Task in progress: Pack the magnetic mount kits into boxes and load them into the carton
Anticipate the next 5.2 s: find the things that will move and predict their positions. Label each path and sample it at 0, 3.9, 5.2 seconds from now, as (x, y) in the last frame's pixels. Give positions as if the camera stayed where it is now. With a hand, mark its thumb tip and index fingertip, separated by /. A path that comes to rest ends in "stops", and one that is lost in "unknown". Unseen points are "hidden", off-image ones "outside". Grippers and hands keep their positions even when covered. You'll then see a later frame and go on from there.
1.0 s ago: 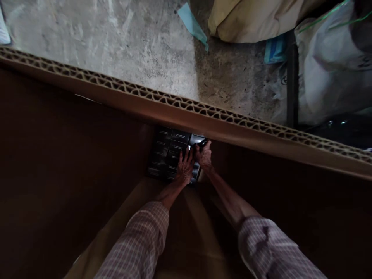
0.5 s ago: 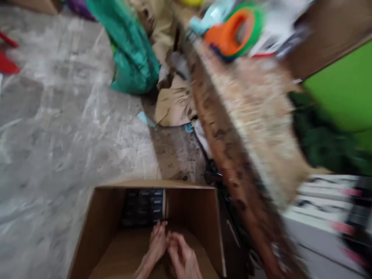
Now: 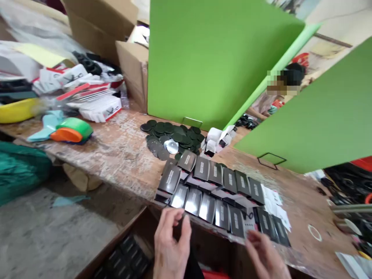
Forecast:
row of small black boxes: (228, 179) (133, 252) (144, 243)
left hand: (185, 217)/(184, 209) (151, 253)/(149, 243) (144, 275)/(143, 266)

